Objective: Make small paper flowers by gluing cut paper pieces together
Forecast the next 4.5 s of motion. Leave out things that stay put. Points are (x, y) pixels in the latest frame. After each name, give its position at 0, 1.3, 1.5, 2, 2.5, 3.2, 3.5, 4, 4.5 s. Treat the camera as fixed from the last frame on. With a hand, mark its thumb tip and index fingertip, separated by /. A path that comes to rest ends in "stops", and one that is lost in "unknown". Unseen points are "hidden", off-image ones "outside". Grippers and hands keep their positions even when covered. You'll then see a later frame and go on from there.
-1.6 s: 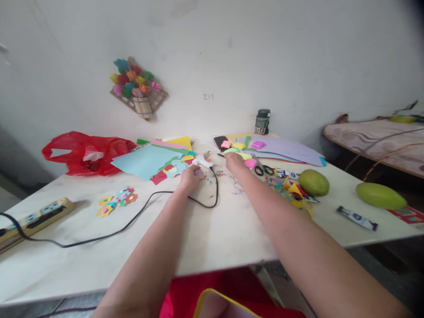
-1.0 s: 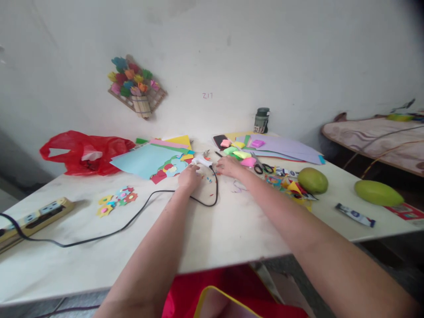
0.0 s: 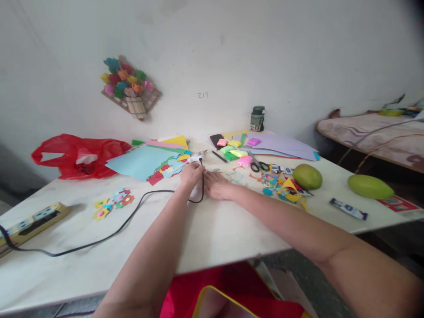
left hand: (203, 168)/(203, 172) (204, 168)/(205, 172) (206, 169)/(206, 174) (217, 172)/(214, 177) (205, 163)/(203, 169) (195, 175)/(188, 174) (197, 176)/(189, 175) (201, 174)/(197, 171) (187, 168)/(189, 163)
right hand: (202, 186)/(201, 175) (202, 205)/(201, 190) (217, 188)/(218, 176) (234, 176)/(234, 165) (232, 168)/(236, 169) (207, 168)/(210, 160) (211, 167)/(210, 161) (214, 161)/(215, 160) (233, 152)/(234, 156)

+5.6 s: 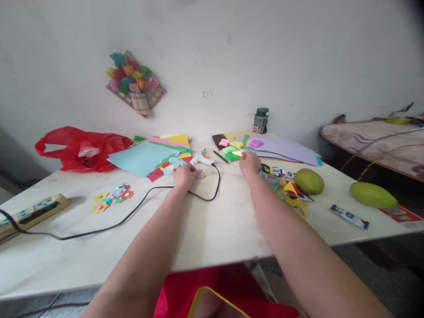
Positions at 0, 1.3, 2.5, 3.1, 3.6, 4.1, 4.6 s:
left hand: (199, 171)/(195, 172) (195, 170)/(196, 170) (195, 169)/(194, 163) (194, 169)/(193, 163) (194, 170)/(194, 164) (193, 170)/(194, 164) (199, 167)/(201, 163)
right hand: (245, 156)/(242, 154) (240, 162)/(240, 158) (232, 161)/(238, 158) (232, 163)/(235, 152) (230, 162)/(232, 153) (227, 159)/(229, 156) (232, 153)/(233, 152)

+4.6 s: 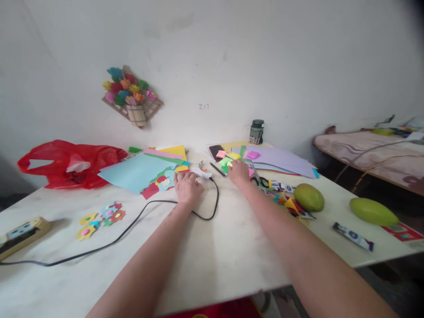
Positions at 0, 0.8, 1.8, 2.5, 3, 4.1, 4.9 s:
yellow clay packet: (234, 155) (234, 155) (234, 152) (208, 170) (201, 176) (202, 188) (205, 189)
left hand: (197, 181)/(199, 177) (195, 175)/(199, 169) (197, 174)/(201, 170) (206, 167)/(204, 169) (194, 169)/(197, 174) (197, 174)/(197, 181) (204, 177)/(201, 179)
right hand: (230, 166)/(231, 165) (243, 160)/(242, 158) (234, 157)/(239, 153) (211, 176)/(207, 165) (207, 169)/(207, 173) (204, 176)/(204, 181) (205, 176)/(206, 177)

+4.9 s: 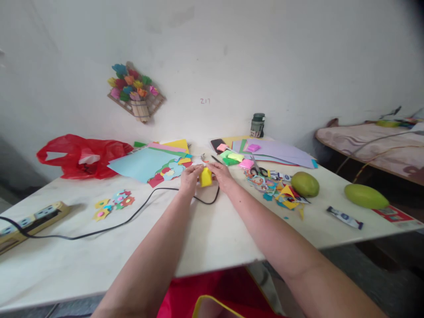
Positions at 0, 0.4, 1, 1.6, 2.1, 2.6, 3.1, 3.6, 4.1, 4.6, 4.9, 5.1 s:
left hand: (205, 166)/(203, 169) (207, 167)/(204, 171) (211, 170)/(209, 172) (215, 177)/(212, 171) (206, 165)/(205, 169) (208, 166)/(204, 171) (208, 166)/(207, 169) (207, 165)/(204, 171) (206, 165)/(203, 171) (206, 165)/(204, 171) (207, 164)/(203, 167) (214, 170)/(206, 174)
right hand: (206, 165)/(207, 167) (205, 166)/(209, 169) (208, 163)/(210, 166) (208, 165)/(212, 168) (208, 164)/(211, 169) (209, 170)/(210, 172) (209, 167)/(214, 169) (210, 172)/(212, 174) (208, 173)/(214, 175) (208, 174)/(214, 178) (209, 167)/(218, 172) (210, 169)/(217, 173)

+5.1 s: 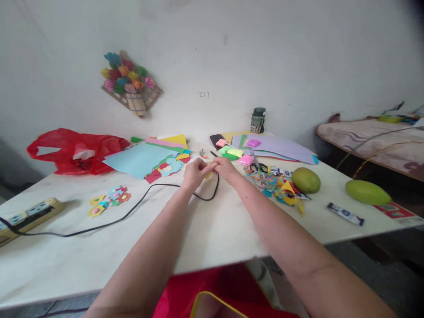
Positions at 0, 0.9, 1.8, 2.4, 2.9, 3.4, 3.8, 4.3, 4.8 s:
left hand: (213, 166)/(204, 170) (208, 171)/(210, 163) (211, 171)/(210, 162) (209, 170)/(208, 163) (208, 168)/(206, 163) (207, 170)/(209, 162) (210, 171)/(209, 164) (209, 169)/(208, 169) (204, 170)/(207, 170)

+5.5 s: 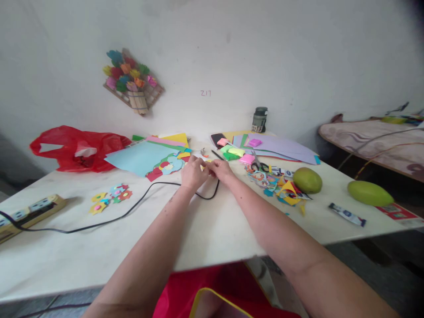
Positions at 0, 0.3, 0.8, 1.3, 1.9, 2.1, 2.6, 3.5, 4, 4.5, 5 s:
left hand: (205, 167)/(205, 166) (203, 170)/(203, 169) (203, 168)/(204, 170) (207, 166)/(203, 171) (205, 164)/(202, 170) (207, 163)/(202, 169) (206, 163)/(202, 170) (203, 163)/(206, 165) (209, 179)/(206, 159) (208, 172)/(205, 168) (208, 177)/(207, 168)
right hand: (205, 162)/(210, 170) (203, 165)/(208, 173) (204, 165)/(211, 169) (207, 169)/(208, 171) (208, 168)/(211, 170) (209, 167)/(212, 169) (207, 166)/(209, 169) (211, 166)/(207, 165) (212, 168)/(206, 168) (213, 169)/(207, 169) (210, 174)/(209, 175)

